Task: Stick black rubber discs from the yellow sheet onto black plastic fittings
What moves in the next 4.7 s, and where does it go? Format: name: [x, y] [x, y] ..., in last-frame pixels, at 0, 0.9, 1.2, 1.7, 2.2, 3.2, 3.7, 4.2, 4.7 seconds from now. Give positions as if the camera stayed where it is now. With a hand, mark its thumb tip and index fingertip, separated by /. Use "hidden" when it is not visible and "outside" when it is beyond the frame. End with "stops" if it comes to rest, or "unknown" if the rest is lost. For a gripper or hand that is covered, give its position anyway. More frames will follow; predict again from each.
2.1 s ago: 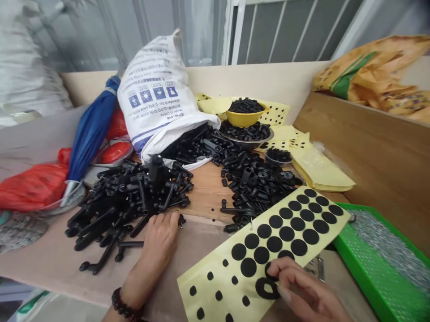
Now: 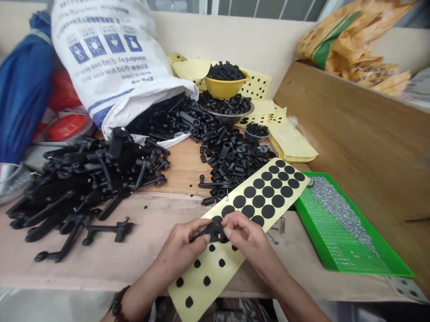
black plastic crank fitting: [208, 233] outside hidden hidden hidden hidden hidden hidden hidden
black plastic crank fitting: [110, 231] [110, 231] [110, 231] [110, 231] [110, 231] [154, 218] [204, 256] [210, 241] [210, 243]
black rubber disc: [218, 233] [113, 313] hidden hidden hidden hidden hidden hidden hidden
black rubber disc: [224, 241] [224, 241] [224, 241] [225, 236] [223, 242] [232, 234] [226, 238] [225, 240] [223, 241]
left hand: [211, 237]/[217, 224] outside/[116, 296] [225, 285]/[221, 275] [227, 261]/[226, 239] [232, 268]/[225, 250] [154, 223]/[155, 207] [217, 244]/[216, 226] [218, 247]/[219, 224] [212, 253]/[222, 226]
right hand: [226, 230]/[232, 237] [234, 237]/[230, 238] [232, 250]/[232, 245] [234, 235]/[227, 240] [229, 243]/[231, 253] [241, 233]/[246, 241] [239, 236]/[240, 243] [237, 239]/[240, 247] [232, 239]/[237, 247]

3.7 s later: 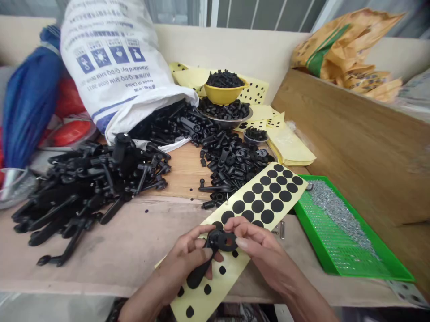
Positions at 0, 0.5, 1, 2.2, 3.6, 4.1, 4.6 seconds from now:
yellow sheet of black discs: [235, 231] [235, 231] [235, 231] [235, 231] [242, 233] [242, 215] [244, 221]
black plastic crank fitting: [204, 259] [210, 245] [211, 246] [210, 251] hidden hidden hidden
black rubber disc: [226, 241] [225, 244] [223, 244] [219, 251] hidden hidden hidden
left hand: [218, 247]/[217, 230] [219, 251]/[220, 228] [212, 257]/[223, 230] [217, 248]/[219, 242] unknown
right hand: [238, 239]/[240, 246] [237, 242]/[240, 250] [232, 242]/[237, 251] [231, 238]/[223, 246] [219, 238]/[214, 235] unknown

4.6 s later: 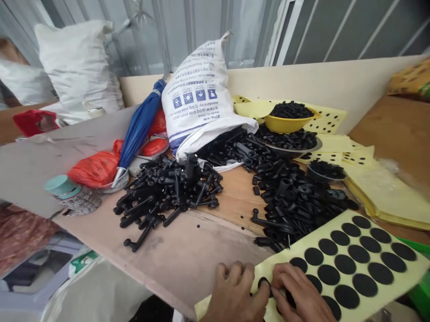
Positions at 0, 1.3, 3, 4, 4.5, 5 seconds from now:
yellow sheet of black discs: [319, 273] [309, 289] stops
black plastic crank fitting: hidden [200, 162] [261, 179] [287, 281] stops
black rubber disc: hidden [267, 306] [285, 290] [298, 287] [296, 289] [298, 291]
left hand: [266, 296]/[262, 282] [214, 171]/[212, 171] [261, 182]/[261, 182] [296, 292]/[297, 281] [291, 293]/[299, 281] [296, 294]/[300, 280]

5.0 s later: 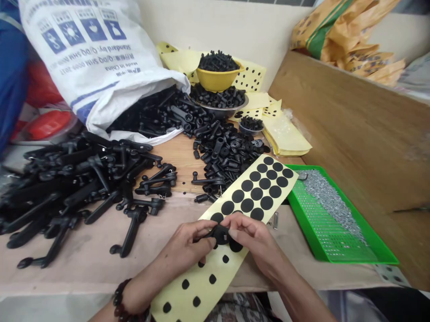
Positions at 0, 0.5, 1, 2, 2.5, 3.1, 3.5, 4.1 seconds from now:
black plastic crank fitting: [212, 234] [213, 234] [215, 235] [198, 266] [212, 260] [221, 254] [220, 248] [221, 250]
black rubber disc: [221, 235] [222, 235] [222, 237] [210, 241] [211, 240] [216, 242] stops
left hand: [217, 240]/[224, 226] [219, 237]/[222, 228] [224, 235]/[229, 235] [213, 233]/[210, 232] [211, 232]/[210, 226] [213, 241]/[211, 231] [211, 247]/[211, 233] [217, 249]/[216, 236]
right hand: [228, 230]/[233, 238] [229, 231]/[234, 238] [227, 237]/[234, 245] [234, 239]/[224, 236] [225, 244]/[221, 242] [235, 252]/[222, 244] [237, 255]/[222, 245] [236, 256]/[221, 248]

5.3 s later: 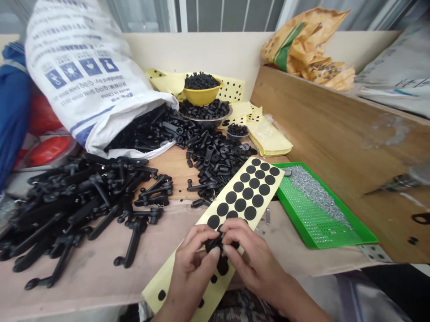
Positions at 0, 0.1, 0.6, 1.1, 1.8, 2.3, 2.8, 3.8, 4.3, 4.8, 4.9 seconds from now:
yellow sheet of black discs: [223, 230] [223, 230] [223, 230] [223, 230] [223, 230] [223, 230] [219, 238] [224, 234] stops
black plastic crank fitting: [218, 253] [218, 255] [222, 272] [215, 266] [219, 269] [203, 284] outside hidden hidden hidden hidden
black plastic crank fitting: [132, 242] [132, 242] [132, 242] [132, 242] [132, 242] [132, 242] [132, 242] [132, 242] [132, 242] [137, 232] [138, 232]
black rubber disc: [214, 244] [215, 247] [215, 250] [211, 256] [205, 265] [194, 281] hidden hidden hidden hidden hidden
black rubber disc: [214, 221] [214, 221] [214, 221] [214, 221] [214, 221] [214, 221] [214, 221] [213, 226] [212, 229] [213, 244] [214, 242]
left hand: [218, 247]/[224, 239] [220, 249]/[226, 244] [221, 248]/[224, 250] [211, 242]/[211, 246] [203, 250]/[209, 255] [196, 260]/[192, 271] [171, 290]/[179, 269] [207, 249]/[215, 232] [206, 252]/[215, 237] [135, 238]/[137, 223] [142, 238]/[144, 223]
right hand: [229, 246]/[224, 252] [228, 245]/[230, 257] [227, 250]/[230, 258] [219, 277]/[211, 247] [217, 281]/[206, 250] [199, 304]/[186, 262] [222, 220]/[216, 221] [223, 221]/[217, 226] [221, 229]/[221, 238] [220, 239]/[227, 245] [220, 237]/[228, 243]

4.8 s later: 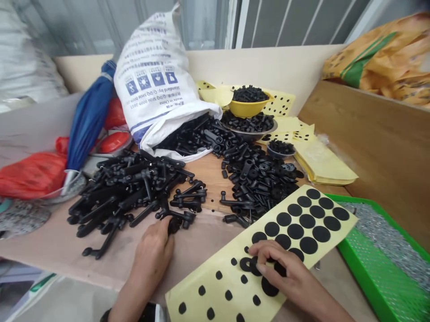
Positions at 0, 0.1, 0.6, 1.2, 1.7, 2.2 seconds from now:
black plastic crank fitting: [172, 226] [174, 227] [234, 255] [233, 259] stops
left hand: [170, 232]/[172, 218] [177, 234]/[179, 220] [240, 270]/[249, 244] [241, 277]/[252, 251] [238, 276]/[250, 254] [244, 264]/[247, 256]

